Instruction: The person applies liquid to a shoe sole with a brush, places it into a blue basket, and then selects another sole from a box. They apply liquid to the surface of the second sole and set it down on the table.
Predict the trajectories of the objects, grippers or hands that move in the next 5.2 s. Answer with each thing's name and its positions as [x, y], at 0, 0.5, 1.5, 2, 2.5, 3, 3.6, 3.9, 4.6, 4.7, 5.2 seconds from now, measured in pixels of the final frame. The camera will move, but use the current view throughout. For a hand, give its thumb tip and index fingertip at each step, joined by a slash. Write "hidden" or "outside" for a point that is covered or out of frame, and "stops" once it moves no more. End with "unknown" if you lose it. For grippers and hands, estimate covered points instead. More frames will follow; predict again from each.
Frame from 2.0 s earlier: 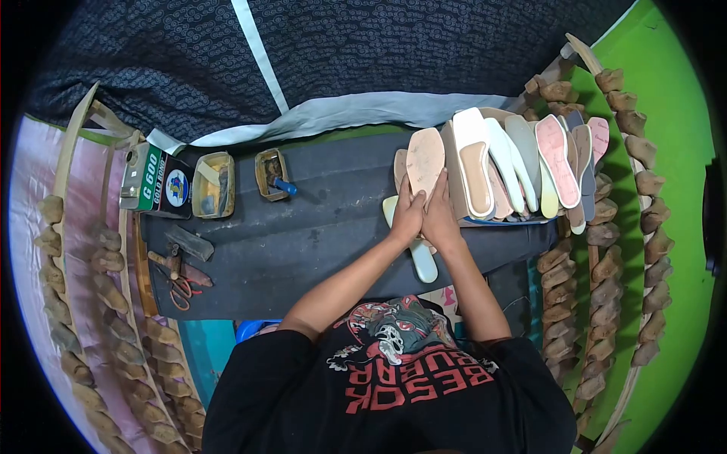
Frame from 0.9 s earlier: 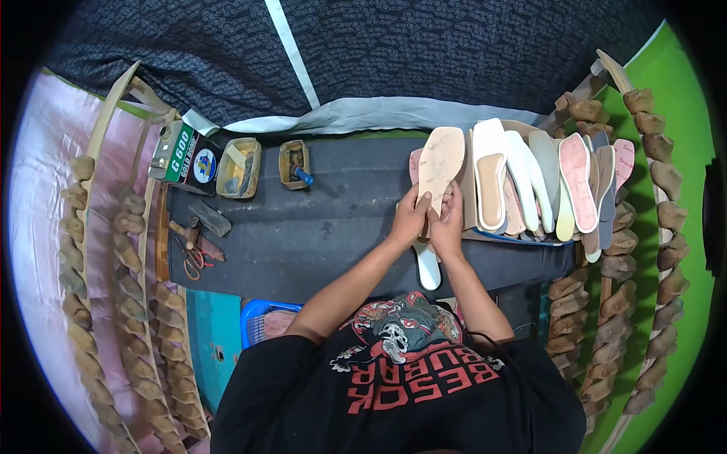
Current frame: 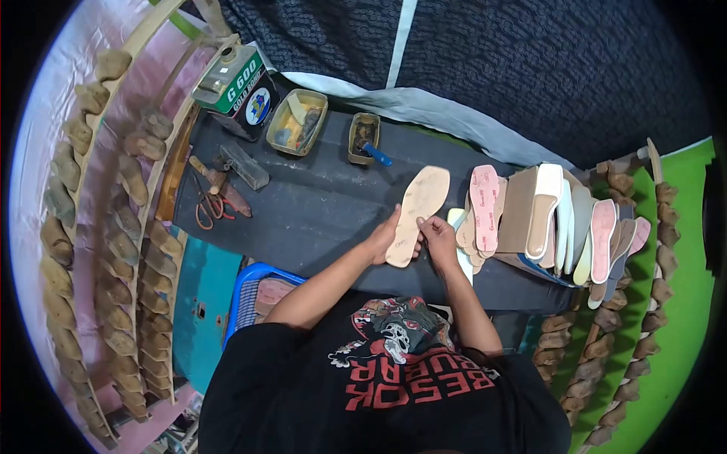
tan shoe sole: [415, 216] [362, 229] [342, 211] [345, 212] [361, 217] [376, 216] [382, 223] [391, 223] [403, 220] [403, 220] [409, 221]
blue-handled brush: [375, 152] [375, 152] [382, 145] [399, 151] [405, 173] [416, 193] [414, 197] [438, 186] [440, 215] [446, 204] [461, 201]
left hand: [398, 203]/[422, 221] [343, 224]/[370, 235] [325, 207]/[350, 216] [329, 209]/[354, 217] [344, 213]/[369, 224] [360, 209]/[383, 225] [366, 218]/[390, 233] [374, 216]/[399, 231] [385, 215]/[411, 228] [386, 215]/[411, 230] [391, 215]/[418, 228]
right hand: [419, 220]/[420, 228] [383, 204]/[378, 207] [380, 147]/[380, 138] [409, 148]/[402, 147] [408, 172]/[408, 171] [416, 191]/[422, 193] [415, 194]/[422, 198] [438, 180]/[443, 185] [439, 210]/[444, 211] [446, 199]/[452, 200] [461, 194]/[466, 196]

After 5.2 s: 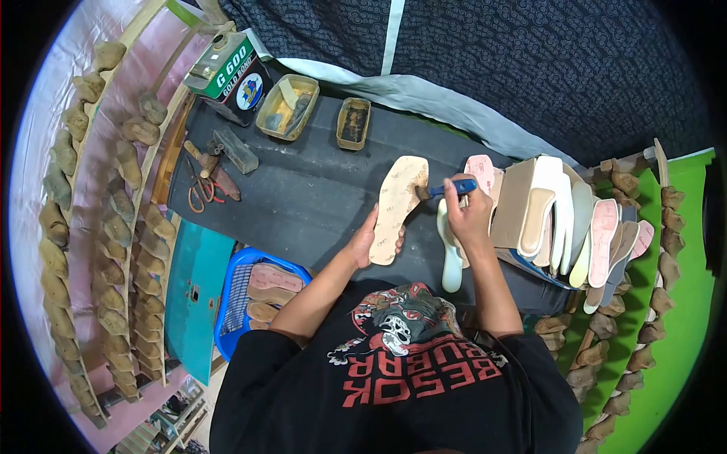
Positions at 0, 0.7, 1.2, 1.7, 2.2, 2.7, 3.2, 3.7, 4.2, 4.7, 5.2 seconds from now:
tan shoe sole: [395, 209] [397, 208] [405, 221] [400, 217] [404, 216] [404, 213] [403, 203] [375, 214] [325, 212] [322, 203] [359, 209]
blue-handled brush: [446, 190] [435, 198] [441, 186] [427, 185] [431, 188] [447, 177] [456, 170] [416, 152] [360, 132] [363, 128] [388, 160]
left hand: [376, 203]/[404, 217] [377, 202]/[406, 214] [390, 212]/[415, 231] [383, 210]/[409, 226] [389, 206]/[412, 226] [387, 205]/[412, 223] [383, 195]/[410, 210] [355, 208]/[386, 216] [308, 210]/[338, 220] [305, 199]/[333, 212] [342, 201]/[370, 222]
right hand: [446, 182]/[452, 184] [435, 190]/[441, 191] [439, 183]/[444, 181] [427, 185]/[434, 179] [426, 190]/[435, 184] [447, 178]/[453, 175] [455, 173]/[463, 168] [417, 156]/[423, 147] [360, 133]/[367, 128] [365, 129]/[372, 124] [388, 160]/[395, 158]

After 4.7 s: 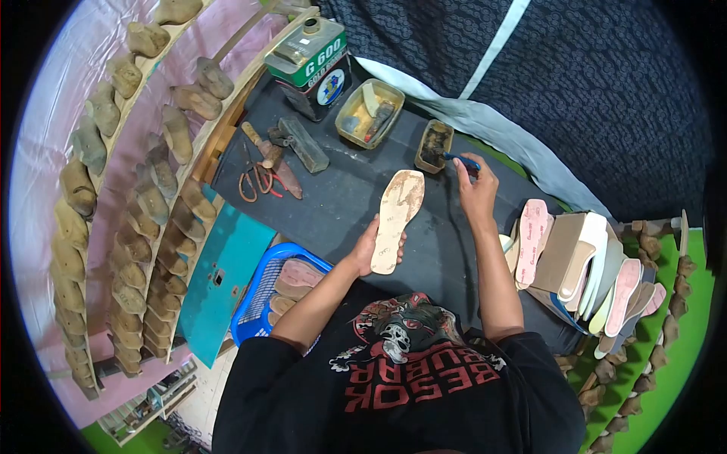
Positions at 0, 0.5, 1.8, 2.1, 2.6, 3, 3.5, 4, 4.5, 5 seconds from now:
tan shoe sole: [394, 221] [431, 234] [457, 242] stops
blue-handled brush: [456, 159] [480, 199] [503, 226] [504, 226] [509, 221] [493, 232] [516, 221] [533, 216] stops
left hand: [378, 213]/[404, 232] [415, 223]/[437, 248] [442, 233]/[462, 250] stops
right hand: [459, 161]/[464, 156] [481, 200]/[486, 199] [504, 228]/[508, 223] [505, 226]/[508, 223] [511, 219]/[512, 219] [495, 230]/[499, 228] [517, 220]/[521, 219] [536, 214]/[537, 214] [526, 215]/[529, 215] [530, 214]/[534, 212]

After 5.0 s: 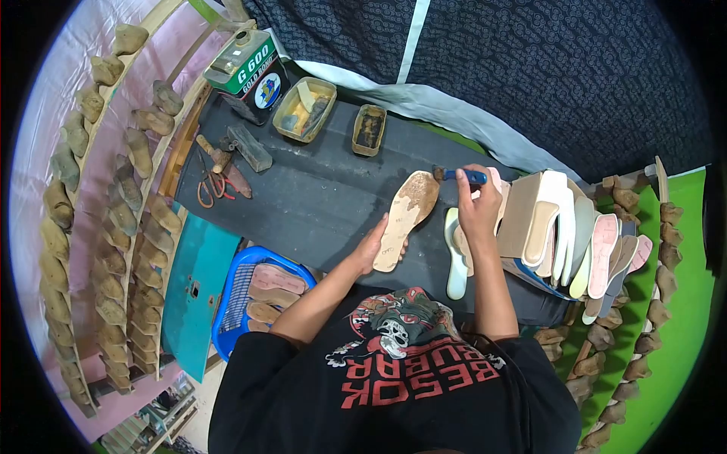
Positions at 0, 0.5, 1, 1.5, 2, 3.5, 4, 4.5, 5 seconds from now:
tan shoe sole: [403, 220] [409, 224] [413, 229] [404, 211] [405, 211] [412, 212] [411, 213] [387, 208] [353, 216]
blue-handled brush: [460, 175] [464, 183] [465, 195] [423, 211] [422, 212] [443, 204] [444, 200] [418, 181] [379, 129]
left hand: [385, 213]/[408, 228] [391, 215]/[414, 232] [395, 220]/[416, 238] [385, 205]/[409, 220] [386, 204]/[409, 221] [393, 206]/[417, 221] [393, 207]/[418, 222] [368, 202]/[396, 214] [334, 209]/[362, 226]
right hand: [461, 172]/[467, 170] [463, 182]/[470, 179] [463, 192]/[471, 188] [423, 212]/[429, 205] [420, 213]/[428, 207] [441, 207]/[449, 202] [443, 203]/[451, 195] [418, 184]/[424, 178] [382, 129]/[386, 127]

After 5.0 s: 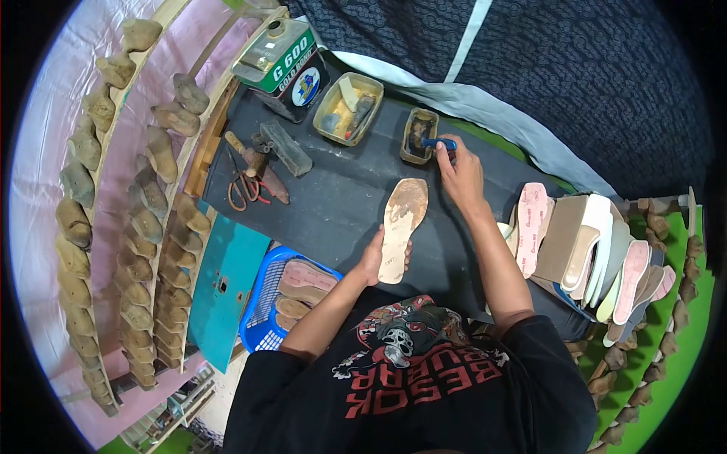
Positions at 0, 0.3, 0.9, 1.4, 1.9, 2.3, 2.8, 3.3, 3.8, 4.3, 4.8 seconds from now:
tan shoe sole: [400, 229] [400, 226] [437, 232] [471, 241] [463, 256] [466, 250] [472, 253] [484, 249] [487, 245] [489, 245] [496, 250]
blue-handled brush: [436, 143] [438, 140] [483, 228] [523, 245] [517, 248] [519, 261] [510, 287] [511, 282] [528, 260] [535, 258] [541, 256]
left hand: [381, 222]/[409, 240] [382, 219]/[409, 236] [418, 223]/[444, 240] [454, 235]/[474, 247] [444, 256]/[468, 262] [448, 250]/[467, 255] [453, 251]/[470, 259] [466, 244]/[482, 253] [470, 242]/[484, 252] [471, 242]/[486, 251] [478, 249]/[493, 256]
right hand: [440, 144]/[443, 140] [445, 142]/[446, 137] [488, 229]/[489, 221] [527, 249]/[530, 240] [522, 252]/[523, 240] [524, 267]/[528, 253] [508, 292]/[515, 283] [509, 289]/[515, 279] [526, 261]/[531, 254] [533, 260]/[537, 254] [539, 259]/[544, 252]

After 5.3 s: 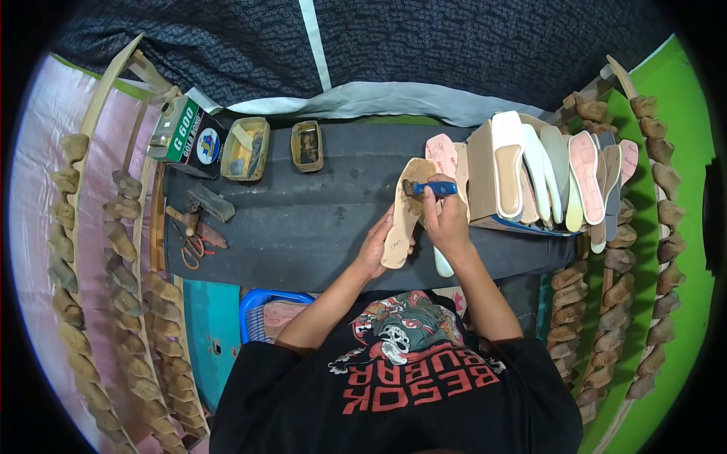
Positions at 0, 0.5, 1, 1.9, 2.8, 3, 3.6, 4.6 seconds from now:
tan shoe sole: [406, 212] [406, 209] [412, 216] [405, 209] [386, 205] [384, 208] [317, 226] [328, 219]
blue-handled brush: [429, 188] [435, 190] [443, 186] [436, 185] [396, 217] [395, 192] [315, 144] [337, 135]
left hand: [392, 216]/[402, 200] [389, 214]/[398, 196] [397, 219]/[408, 201] [387, 213]/[397, 197] [368, 215]/[379, 196] [366, 217]/[377, 199] [303, 237]/[316, 225] [312, 229]/[333, 226]
right hand: [428, 192]/[431, 182] [432, 193]/[435, 185] [439, 188]/[444, 178] [434, 187]/[437, 178] [394, 221]/[397, 209] [393, 197]/[396, 186] [313, 147]/[317, 142] [338, 136]/[340, 130]

